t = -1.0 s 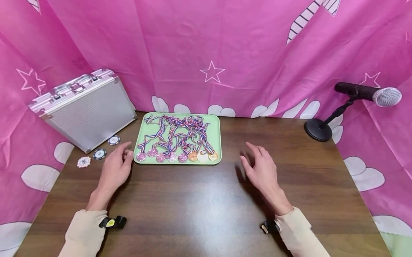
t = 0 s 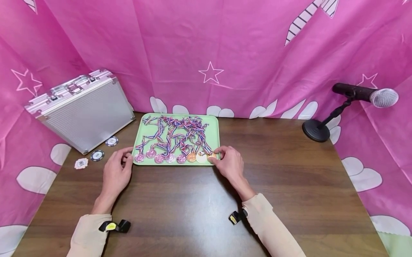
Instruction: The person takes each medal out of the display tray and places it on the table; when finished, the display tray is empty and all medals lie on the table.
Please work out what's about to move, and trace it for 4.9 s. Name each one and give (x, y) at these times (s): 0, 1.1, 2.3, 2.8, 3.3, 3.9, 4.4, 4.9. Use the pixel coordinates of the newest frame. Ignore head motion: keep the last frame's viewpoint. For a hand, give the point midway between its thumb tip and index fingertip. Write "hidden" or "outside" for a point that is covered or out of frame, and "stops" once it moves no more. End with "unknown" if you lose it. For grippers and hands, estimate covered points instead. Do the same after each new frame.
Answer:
gold medal with striped ribbon: (211, 158) (226, 121) (232, 155) stops
gold medal with striped ribbon: (201, 158) (201, 158) (201, 158) (201, 158) (201, 158) (201, 158) (201, 158) (206, 147)
right hand: (205, 155) (224, 117) (229, 152) (229, 151) (221, 154) (199, 159) (194, 156) (200, 143)

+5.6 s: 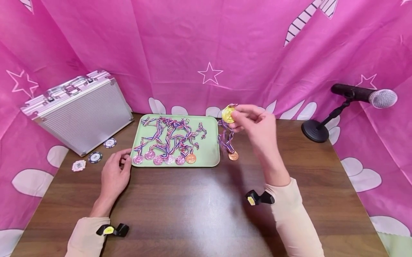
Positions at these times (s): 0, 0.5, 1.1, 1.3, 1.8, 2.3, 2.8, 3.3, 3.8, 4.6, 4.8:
gold medal with striped ribbon: (228, 115) (257, 106) (245, 153) (244, 155) stops
gold medal with striped ribbon: (191, 158) (191, 158) (191, 158) (191, 158) (191, 158) (191, 158) (191, 158) (191, 159) (197, 158) (205, 142) (212, 129)
right hand: (225, 112) (252, 106) (240, 149) (239, 152) (239, 154) (230, 158) (203, 158) (185, 157) (190, 156) (200, 138) (209, 126)

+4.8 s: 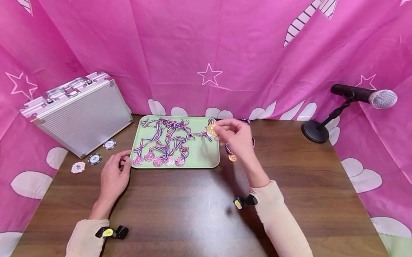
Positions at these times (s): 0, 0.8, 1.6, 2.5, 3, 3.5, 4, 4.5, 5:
gold medal with striped ribbon: (212, 130) (270, 110) (255, 158) stops
silver medal with striped ribbon: (180, 161) (180, 161) (180, 161) (180, 161) (180, 161) (180, 161) (179, 162) (193, 161) (197, 161)
right hand: (209, 127) (266, 109) (249, 154) (248, 154) (229, 158) (194, 164) (178, 161) (190, 159) (191, 159)

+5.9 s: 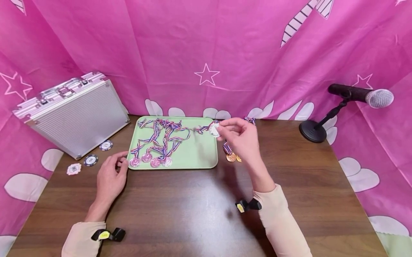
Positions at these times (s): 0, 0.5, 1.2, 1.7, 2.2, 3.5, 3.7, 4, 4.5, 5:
silver medal with striped ribbon: (214, 129) (261, 106) (262, 150) (259, 158) stops
silver medal with striped ribbon: (167, 162) (167, 162) (167, 162) (167, 162) (167, 162) (167, 162) (167, 162) (167, 162) (173, 160) (186, 159)
right hand: (212, 127) (259, 101) (258, 147) (254, 156) (254, 156) (193, 162) (177, 162) (169, 160) (169, 158) (180, 156)

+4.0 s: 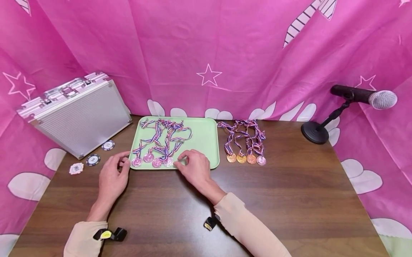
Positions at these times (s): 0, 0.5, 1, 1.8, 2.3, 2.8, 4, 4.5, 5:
silver medal with striped ribbon: (169, 162) (175, 160) (188, 159) (203, 146) (214, 130) (272, 97) (271, 161) stops
right hand: (170, 161) (170, 158) (182, 157) (194, 144) (210, 127) (268, 93) (265, 158) (266, 157) (242, 161)

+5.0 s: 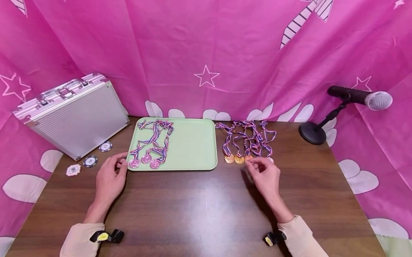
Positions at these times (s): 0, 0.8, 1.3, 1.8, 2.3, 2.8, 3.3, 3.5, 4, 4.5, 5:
silver medal with striped ribbon: (154, 164) (154, 164) (154, 164) (154, 164) (172, 163) (183, 162) (183, 161) (183, 150) (197, 119) (276, 101) (282, 141)
right hand: (240, 161) (181, 171) (158, 167) (152, 163) (168, 159) (178, 158) (177, 157) (178, 147) (193, 115) (272, 99) (277, 138)

